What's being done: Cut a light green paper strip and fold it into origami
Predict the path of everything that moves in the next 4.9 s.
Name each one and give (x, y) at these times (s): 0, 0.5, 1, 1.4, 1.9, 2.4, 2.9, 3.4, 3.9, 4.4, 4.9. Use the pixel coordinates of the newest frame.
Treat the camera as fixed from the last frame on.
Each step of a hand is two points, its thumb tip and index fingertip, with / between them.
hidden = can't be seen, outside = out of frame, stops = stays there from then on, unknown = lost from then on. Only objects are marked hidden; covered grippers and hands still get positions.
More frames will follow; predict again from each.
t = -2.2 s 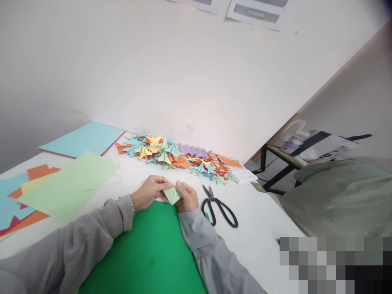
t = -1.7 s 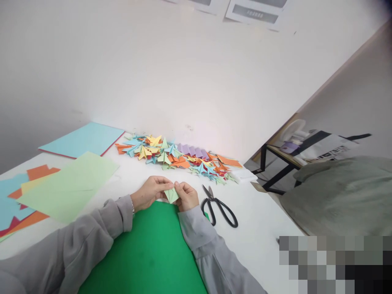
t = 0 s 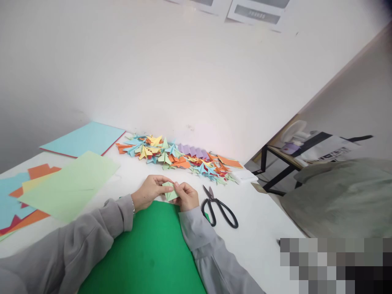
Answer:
small folded light green origami paper: (170, 192) (171, 194) (171, 194) (171, 194) (173, 191) (170, 189) (176, 184) (168, 181) (168, 186) (169, 189) (171, 191)
left hand: (176, 189)/(174, 184) (176, 184)/(173, 187) (176, 185)/(173, 188) (176, 186)/(174, 188) (175, 186)/(174, 181) (171, 178)/(171, 181) (170, 178)/(169, 178) (173, 180)/(174, 179) (173, 182)/(174, 183) stops
right hand: (175, 182)/(178, 192) (176, 182)/(179, 193) (176, 182)/(179, 193) (176, 181)/(179, 193) (177, 181)/(177, 189) (173, 186)/(174, 186) (178, 181)/(180, 183) (182, 181)/(174, 183) stops

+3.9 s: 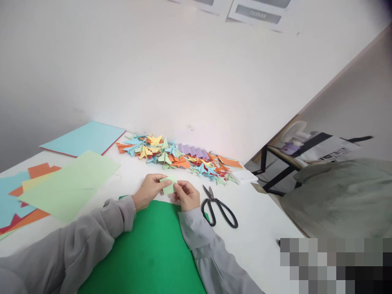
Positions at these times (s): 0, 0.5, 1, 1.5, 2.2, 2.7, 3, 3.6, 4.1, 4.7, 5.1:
small folded light green origami paper: (168, 185) (169, 189) (171, 191) (174, 185) (174, 180) (173, 177) (173, 177) (174, 178) (176, 180) stops
left hand: (173, 182)/(174, 182) (173, 183)/(175, 182) (175, 184)/(175, 184) (175, 185)/(173, 179) (173, 183)/(167, 177) (172, 180)/(170, 180) (175, 186)/(173, 182) (173, 184)/(172, 183) (176, 188)/(174, 189) (174, 187)/(168, 181) (176, 191)/(169, 184)

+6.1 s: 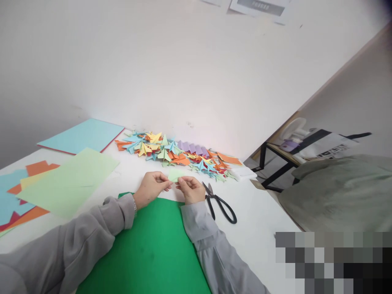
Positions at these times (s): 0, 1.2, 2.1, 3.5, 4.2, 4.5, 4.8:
left hand: (174, 183)/(170, 183) (174, 185)/(165, 179) (177, 185)/(171, 187) (176, 182)/(173, 192) (177, 185)/(172, 193) (177, 182)/(172, 190) (176, 181)/(170, 190)
right hand: (179, 178)/(181, 179) (180, 177)/(184, 178) (178, 178)/(182, 179) (176, 180)/(178, 190) stops

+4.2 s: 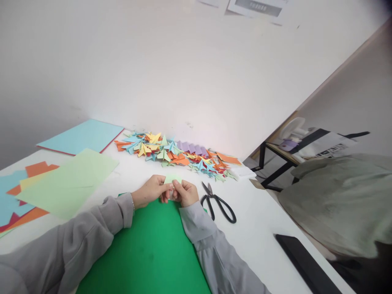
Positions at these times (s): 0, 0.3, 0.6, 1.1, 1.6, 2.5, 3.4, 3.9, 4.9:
small folded light green origami paper: (173, 179) (172, 178) (176, 178) (178, 179) (176, 180) (178, 180) (180, 179) stops

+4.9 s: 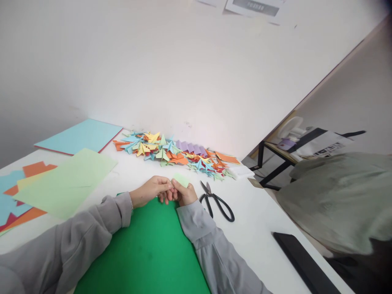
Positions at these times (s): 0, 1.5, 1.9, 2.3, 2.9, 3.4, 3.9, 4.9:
small folded light green origami paper: (180, 180) (170, 181) (170, 181) (171, 181) (173, 180) (174, 180) (177, 179) (180, 179)
left hand: (176, 186)/(172, 194) (176, 187)/(173, 195) (176, 190)/(174, 199) (176, 186)/(172, 195) (174, 186)/(169, 192) (174, 182)/(169, 190) (169, 176)/(168, 185) (176, 186)/(173, 197)

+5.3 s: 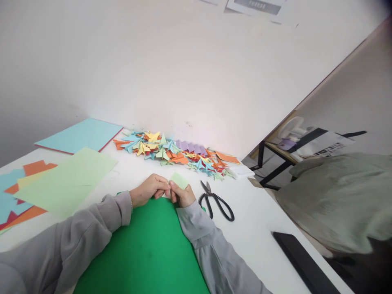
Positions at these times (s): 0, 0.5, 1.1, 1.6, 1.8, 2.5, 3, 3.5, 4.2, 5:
small folded light green origami paper: (179, 180) (173, 178) (173, 176) (173, 176) (176, 180) (170, 183) (170, 180) (168, 184) stops
left hand: (171, 186)/(167, 195) (170, 177)/(168, 190) (172, 176)/(164, 184) (171, 177)/(163, 184) (172, 177)/(164, 187) (168, 173)/(160, 182) (171, 177)/(167, 176) (170, 175)/(167, 178) (169, 174)/(169, 178) (168, 172)/(168, 178)
right hand: (170, 180)/(172, 198) (178, 174)/(178, 195) (171, 180)/(170, 195) (169, 179)/(169, 192) (168, 181)/(168, 189) (170, 180)/(173, 185) (172, 179)/(171, 173) (171, 181)/(170, 174) (172, 181)/(171, 174) (171, 186)/(169, 175)

